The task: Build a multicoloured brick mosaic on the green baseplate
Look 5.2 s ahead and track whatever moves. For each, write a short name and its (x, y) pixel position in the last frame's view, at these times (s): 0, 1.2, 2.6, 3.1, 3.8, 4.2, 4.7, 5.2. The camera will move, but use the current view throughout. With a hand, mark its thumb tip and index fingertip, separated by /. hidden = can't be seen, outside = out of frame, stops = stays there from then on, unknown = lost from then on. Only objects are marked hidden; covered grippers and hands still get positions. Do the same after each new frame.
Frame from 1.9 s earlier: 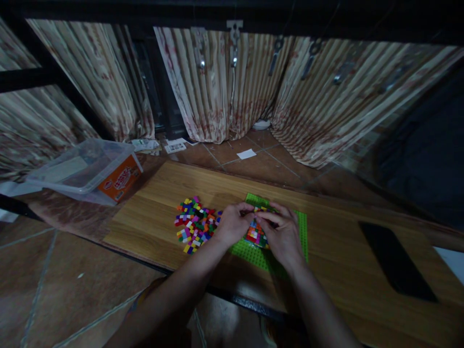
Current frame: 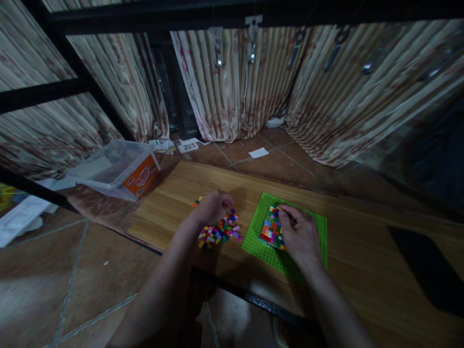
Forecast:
small toy brick: hidden (236, 215) (270, 210) (270, 210) hidden hidden hidden hidden
left hand: (229, 209)/(235, 210) (232, 213)/(239, 215) (267, 217)/(270, 211) (266, 217)/(272, 209) (266, 214)/(271, 205) (266, 215)/(274, 200) (260, 215)/(268, 196) (260, 225)/(273, 215)
right hand: (282, 212)/(277, 208) (279, 213)/(277, 208) (281, 213)/(278, 207) (278, 213)/(277, 207) (275, 214)/(278, 206) (275, 213)/(278, 206) (296, 207)/(295, 199) (313, 208)/(299, 208)

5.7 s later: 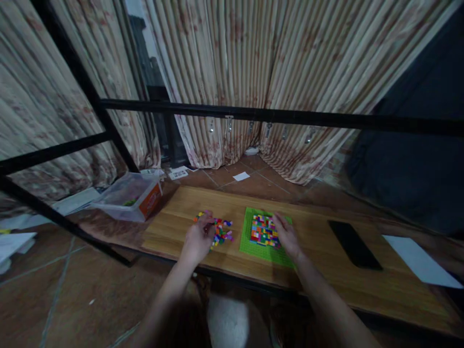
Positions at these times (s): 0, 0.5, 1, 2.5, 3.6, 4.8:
small toy brick: hidden hidden hidden (252, 240) (250, 241) (273, 239)
left hand: (214, 229)/(215, 216) (203, 262)/(201, 241) (204, 249)/(205, 234) (255, 240)/(252, 245) (253, 242)/(252, 244) (282, 252)/(283, 237)
right hand: (274, 219)/(271, 216) (259, 235)/(263, 224) (229, 235)/(227, 238) (285, 238)/(281, 240) (279, 239)/(276, 236) (275, 233)/(273, 234)

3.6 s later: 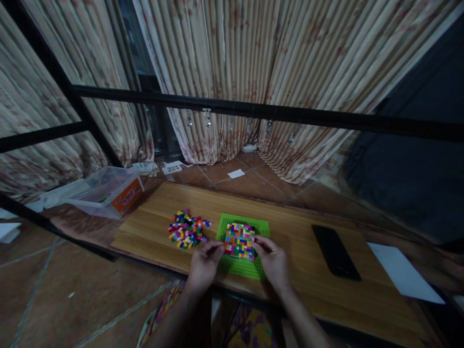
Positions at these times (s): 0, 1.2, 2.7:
small toy brick: (224, 246) (250, 244) hidden
left hand: (225, 247)/(226, 248) (256, 258)/(260, 242) (228, 246)/(224, 237)

